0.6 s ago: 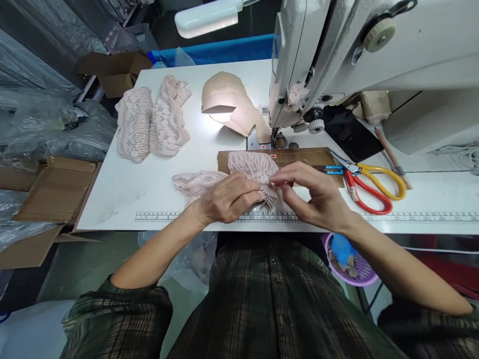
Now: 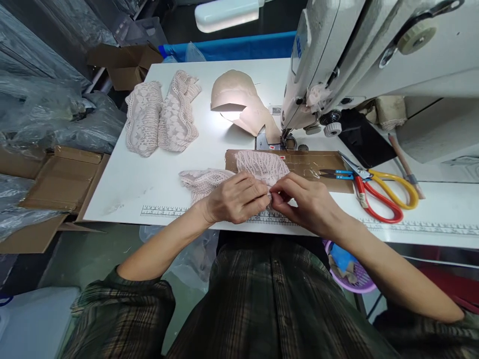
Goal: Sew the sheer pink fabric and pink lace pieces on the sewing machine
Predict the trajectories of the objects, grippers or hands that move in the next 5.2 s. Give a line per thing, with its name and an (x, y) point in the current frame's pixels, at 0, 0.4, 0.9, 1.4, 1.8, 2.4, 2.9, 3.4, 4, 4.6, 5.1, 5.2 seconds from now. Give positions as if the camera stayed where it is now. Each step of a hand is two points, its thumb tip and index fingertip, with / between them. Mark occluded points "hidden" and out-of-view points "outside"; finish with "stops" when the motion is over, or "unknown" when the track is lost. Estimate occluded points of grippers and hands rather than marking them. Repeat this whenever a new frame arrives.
pink lace piece: (251, 177) (241, 176) (240, 179) (272, 198) (255, 201) (270, 202) (275, 203) (274, 204) (272, 204) (271, 204) (282, 199) (282, 200)
left hand: (268, 202)/(270, 206) (268, 204)/(275, 202) (201, 188)/(206, 173) (220, 178)/(215, 163) (238, 186)/(235, 164) (258, 198)/(264, 197) (263, 203)/(271, 201) (268, 199)/(272, 197) (273, 195)/(270, 183) (272, 193)/(271, 191) stops
right hand: (276, 196)/(273, 199) (270, 222)/(262, 188) (283, 181)/(265, 168) (306, 176)/(295, 169) (264, 187)/(249, 161) (272, 193)/(267, 186) (279, 198)/(274, 198) (280, 194)/(277, 200) (276, 194)/(272, 192) (279, 191)/(276, 192) (371, 200)/(373, 185) (377, 209)/(377, 186)

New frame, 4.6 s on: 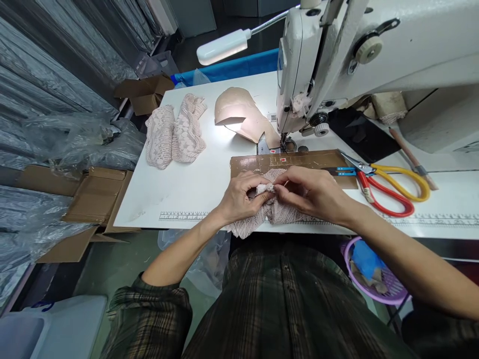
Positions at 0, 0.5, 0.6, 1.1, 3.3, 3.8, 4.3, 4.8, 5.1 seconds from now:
scissors with red and yellow handles: (382, 183) (375, 183) (374, 182) (345, 193) (382, 186) (390, 194) stops
pink lace piece: (273, 202) (284, 198) (285, 199) (282, 200) (271, 203) (259, 202) stops
left hand: (274, 193)/(273, 191) (272, 193)/(270, 190) (273, 193)/(271, 190) (269, 196)/(271, 193) (232, 174)/(223, 160) (225, 178)/(219, 165) (246, 181)/(232, 167) (251, 182)/(238, 169) (249, 185)/(243, 170)
right hand: (279, 189)/(276, 191) (374, 193)/(377, 179) (384, 203)/(382, 179) (333, 197)/(330, 180) (355, 198)/(341, 175) (276, 198)/(262, 190) (251, 182)/(247, 183) (253, 181)/(251, 185) (257, 185)/(259, 187)

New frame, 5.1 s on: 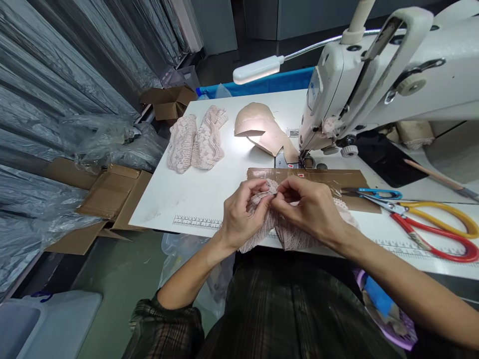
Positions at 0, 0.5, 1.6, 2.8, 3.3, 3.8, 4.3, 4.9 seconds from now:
left hand: (270, 198)/(265, 182) (268, 189)/(256, 177) (294, 190)/(274, 174) (271, 195)/(266, 185) (261, 192)/(262, 184) (266, 196)/(260, 192) (266, 199)/(257, 195) (271, 199)/(265, 197)
right hand: (279, 198)/(281, 201) (277, 194)/(274, 194) (288, 193)/(287, 193) (278, 198)/(279, 201) (274, 195)/(272, 195) (260, 200)/(268, 196) (269, 192)/(274, 188) (274, 199)/(273, 202)

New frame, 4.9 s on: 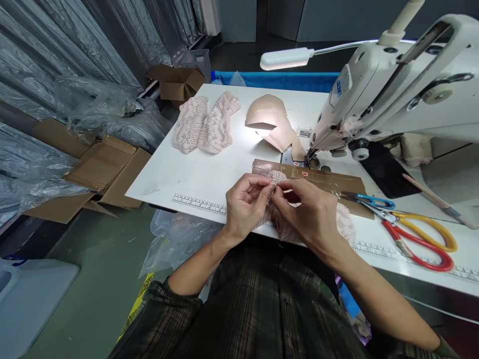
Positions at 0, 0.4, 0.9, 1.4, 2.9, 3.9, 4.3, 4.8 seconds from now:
pink lace piece: (281, 209) (280, 206) (279, 209) (273, 207) (206, 172) stops
pink lace piece: (218, 124) (218, 124) (218, 124) (218, 124) (204, 146) (300, 214) (310, 217) (329, 227)
left hand: (277, 187)/(271, 185) (269, 182)/(263, 179) (242, 166)/(237, 164) (241, 187)/(233, 190) (201, 93)/(215, 109) (277, 189)/(273, 181) (291, 206)/(303, 191) (327, 223)/(335, 204)
right hand: (279, 189)/(276, 192) (297, 190)/(295, 190) (321, 206)/(322, 185) (307, 199)/(305, 200) (262, 168)/(258, 142) (318, 191)/(312, 188) (350, 184)/(344, 174) (336, 220)/(329, 215)

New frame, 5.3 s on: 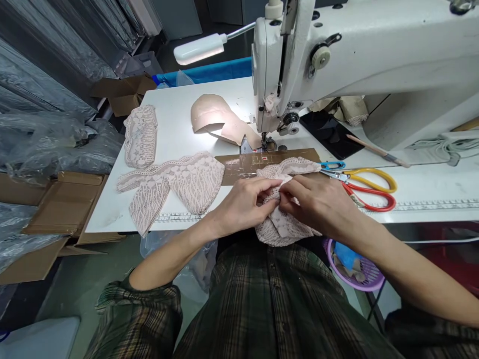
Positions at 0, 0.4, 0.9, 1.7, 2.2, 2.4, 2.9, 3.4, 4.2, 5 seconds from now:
scissors with red and yellow handles: (362, 187) (362, 187) (360, 186) (314, 201) (318, 205) (330, 202) (362, 183) stops
pink lace piece: (287, 204) (285, 205) (287, 204) (284, 205) (284, 206) (284, 206) (270, 201) (275, 199) (261, 204) (266, 203)
left hand: (274, 200)/(285, 186) (276, 197)/(267, 205) (272, 196)/(266, 202) (270, 196)/(272, 199) (271, 197)/(271, 199) (273, 198)/(273, 198) (239, 202)/(231, 189) (249, 201)/(254, 201) (242, 206)/(251, 208) (271, 181)/(262, 177)
right hand: (283, 193)/(284, 196) (287, 191)/(285, 194) (364, 195)/(357, 179) (307, 202)/(307, 187) (302, 212)/(311, 211) (304, 196)/(311, 214) (363, 196)/(366, 168) (306, 185)/(293, 175) (257, 203)/(253, 206) (304, 179)/(292, 180)

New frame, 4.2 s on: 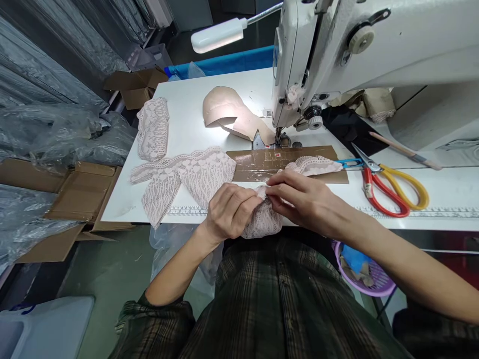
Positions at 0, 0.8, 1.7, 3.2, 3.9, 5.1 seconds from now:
scissors with red and yellow handles: (384, 184) (384, 184) (384, 184) (384, 184) (378, 180) (320, 199)
pink lace piece: (273, 201) (278, 201) (283, 205) (286, 214) (286, 206) (281, 206)
left hand: (255, 203)/(265, 206) (284, 178)/(274, 174) (292, 190)/(298, 181) (289, 191)/(285, 180) (287, 184)/(283, 182) (284, 185)/(285, 181)
right hand: (271, 201)/(266, 203) (322, 177)/(309, 178) (301, 188)/(295, 187) (288, 189)/(291, 187) (383, 191)/(390, 173) (316, 202)/(323, 190)

